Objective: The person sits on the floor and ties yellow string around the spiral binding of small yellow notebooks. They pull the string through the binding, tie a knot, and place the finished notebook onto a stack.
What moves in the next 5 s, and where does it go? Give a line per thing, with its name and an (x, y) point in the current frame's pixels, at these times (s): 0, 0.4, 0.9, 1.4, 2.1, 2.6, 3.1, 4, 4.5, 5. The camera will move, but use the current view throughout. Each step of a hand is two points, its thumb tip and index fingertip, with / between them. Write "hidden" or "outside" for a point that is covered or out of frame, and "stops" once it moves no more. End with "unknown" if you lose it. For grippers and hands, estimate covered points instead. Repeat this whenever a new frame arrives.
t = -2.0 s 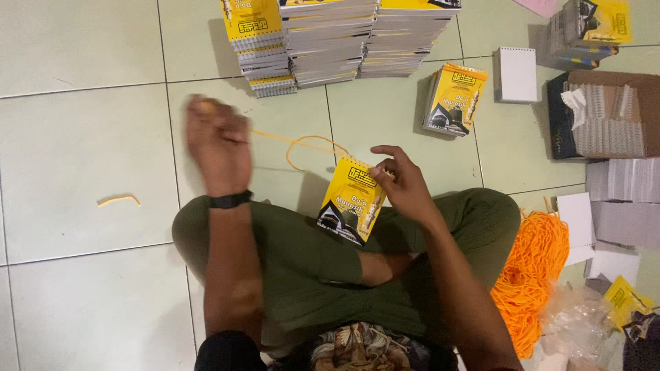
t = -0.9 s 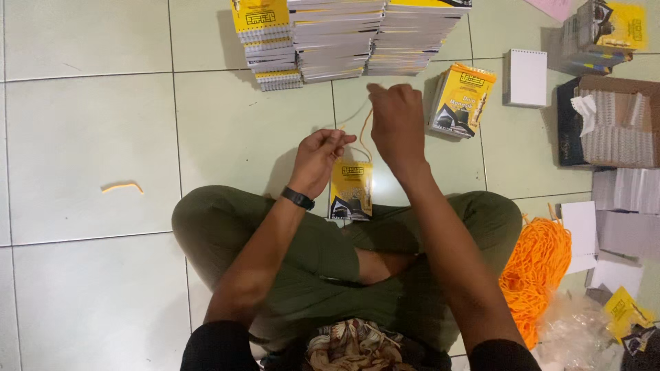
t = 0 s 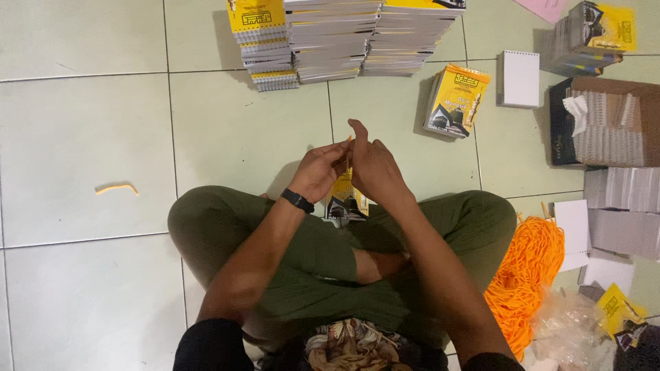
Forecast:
yellow-orange string: (348, 155) (337, 151) (334, 155) (335, 157) (349, 151) (354, 158) (354, 156) (359, 158) (360, 160) (360, 165)
left hand: (342, 145)/(349, 143) (326, 130)/(330, 130) (307, 119)/(312, 119) (304, 116)/(310, 116) (347, 146)/(349, 148) (351, 161)/(353, 161) (353, 144)/(362, 150) (355, 151)/(362, 137) (359, 154)/(365, 142) (359, 153)/(362, 146)
right hand: (360, 164)/(353, 121) (358, 180)/(356, 173) (375, 196)/(375, 195) (381, 196)/(384, 201) (358, 154)/(358, 137) (352, 163)/(355, 155) (358, 157)/(359, 156) (368, 146)/(366, 147) (366, 150)/(366, 151) (369, 153)/(363, 158)

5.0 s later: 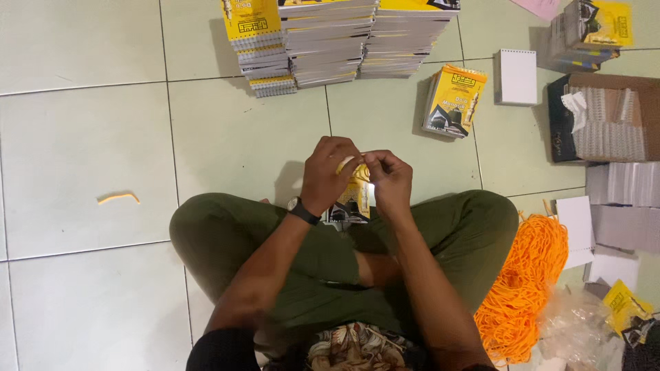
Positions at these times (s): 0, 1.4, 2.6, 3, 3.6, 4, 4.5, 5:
yellow spiral notebook: (353, 196) (353, 196) (352, 197) (367, 198) (361, 304) (342, 267) (313, 164) (357, 234)
yellow-orange string: (359, 167) (356, 156) (395, 140) (387, 174) (381, 201) (369, 160) (395, 156) (383, 185)
left hand: (358, 154)/(361, 148) (349, 150)/(346, 158) (355, 178)/(335, 151) (363, 190)/(355, 190) (390, 275)/(387, 287) (364, 231)/(358, 244) (294, 130)/(303, 131) (373, 205)/(379, 209)
right hand: (367, 154)/(362, 159) (362, 159)/(357, 159) (427, 102)/(423, 107) unknown

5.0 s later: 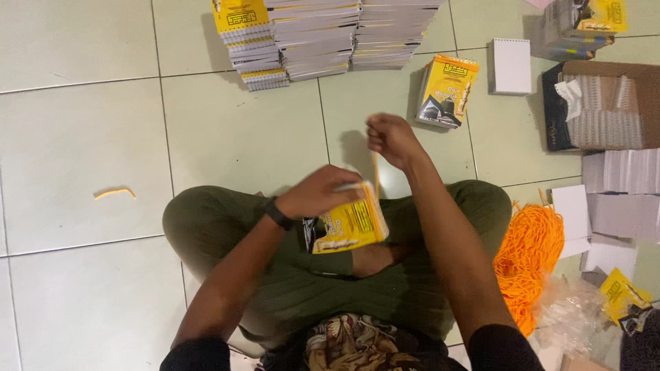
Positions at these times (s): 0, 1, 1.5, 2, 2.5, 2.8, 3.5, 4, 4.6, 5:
yellow spiral notebook: (345, 222) (352, 191) (379, 211) (378, 213) (374, 219) (377, 219) (375, 214) (367, 216) (364, 216) (370, 215)
yellow-orange string: (375, 175) (367, 158) (377, 192) (372, 186) (373, 184) (379, 183) (374, 184) (364, 183) (370, 181) (375, 179)
left hand: (361, 193)/(368, 197) (323, 152)/(334, 151) (390, 181)/(395, 171) (372, 189)/(376, 171) (365, 183)/(378, 172) (366, 184)/(379, 178) (370, 182)/(375, 180) (360, 182)/(365, 181) (358, 178)/(369, 173) (363, 179)/(378, 173)
right hand: (370, 121)/(370, 125) (417, 168)/(408, 169) (381, 183)/(383, 183) (379, 182)/(382, 179) (384, 179)/(383, 179) (399, 173)/(392, 181) (395, 174)/(390, 179) (379, 183)/(378, 177) (378, 181)/(381, 182) (386, 171)/(388, 174)

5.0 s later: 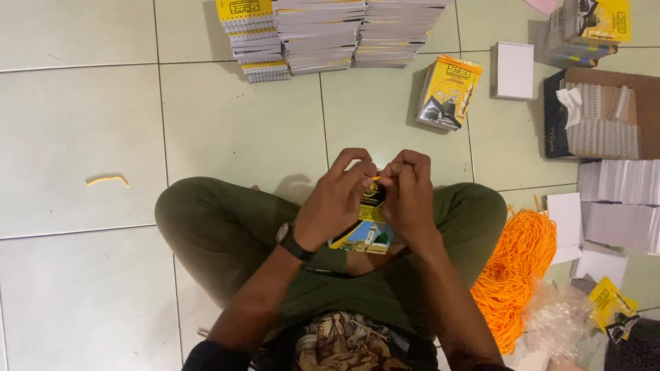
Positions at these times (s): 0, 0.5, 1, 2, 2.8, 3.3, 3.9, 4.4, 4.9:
yellow spiral notebook: (367, 214) (367, 198) (375, 189) (462, 81) (459, 78) (457, 81) (465, 71) stops
yellow-orange string: (373, 178) (370, 166) (375, 166) (468, 53) (464, 55) (464, 54) hidden hidden (464, 41)
yellow spiral notebook: hidden hidden hidden outside outside outside outside (450, 34) (363, 163)
left hand: (362, 177)/(377, 172) (356, 166)/(364, 162) (358, 167)/(367, 156) (326, 130)/(323, 122) (331, 140)/(329, 131) (333, 142)/(332, 131) (335, 142)/(335, 132) (355, 141)/(355, 123) (337, 147)/(342, 142)
right hand: (385, 170)/(387, 174) (365, 174)/(369, 171) (366, 184)/(369, 189) (447, 98)/(464, 77) (430, 101)/(474, 79) (416, 109)/(478, 79) (449, 13)/(472, 1) (440, 72)/(448, 61) (507, 215)/(516, 213)

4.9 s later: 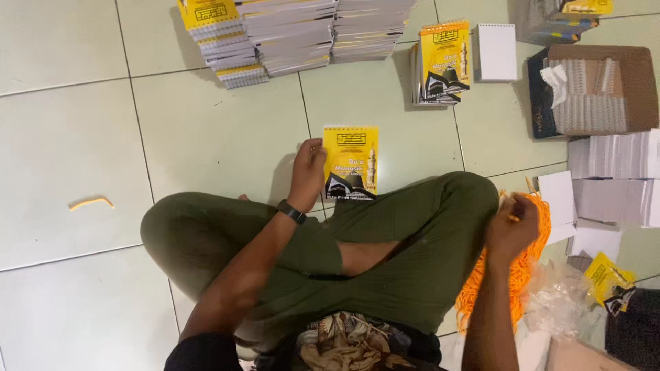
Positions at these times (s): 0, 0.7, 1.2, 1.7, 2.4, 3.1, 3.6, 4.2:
yellow spiral notebook: (351, 163) (344, 169) (302, 152) (301, 157) (340, 200) (340, 202) (327, 165) (325, 159)
yellow-orange string: hidden (605, 126) (361, 185) (398, 130) (313, 132) (316, 132) (362, 152) (355, 173)
left hand: (322, 150)/(326, 145) (325, 143)/(327, 155) (278, 132)/(286, 133) (278, 128)/(290, 128) (337, 168)/(349, 171) (341, 172)/(352, 173) (306, 138)/(320, 135) (296, 130)/(311, 123)
right hand: (500, 202)/(509, 199) (591, 130)/(568, 142) (367, 196)/(373, 204) (498, 99)/(484, 100) (334, 137)/(334, 125) (341, 146)/(337, 153) (378, 125)/(369, 126) (376, 137)/(373, 134)

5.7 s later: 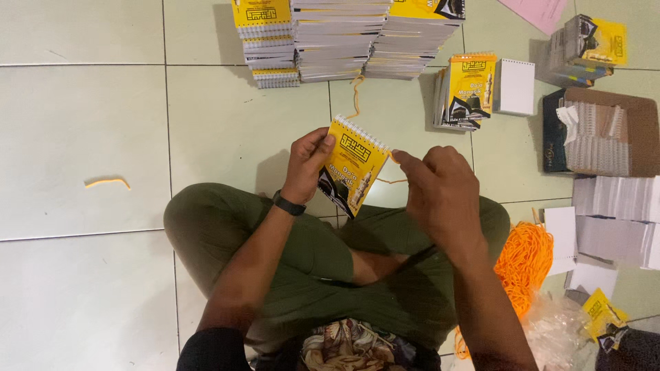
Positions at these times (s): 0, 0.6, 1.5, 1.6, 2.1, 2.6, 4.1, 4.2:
yellow-orange string: (390, 177) (390, 175) (396, 162) (396, 160) (396, 165) (396, 167) stops
right hand: (415, 166)/(397, 159) (411, 163)/(398, 150) (411, 168)/(415, 125) (410, 165)/(416, 129) (403, 166)/(405, 160) (414, 166)/(411, 144) (414, 173)/(414, 135) (416, 169)/(415, 135)

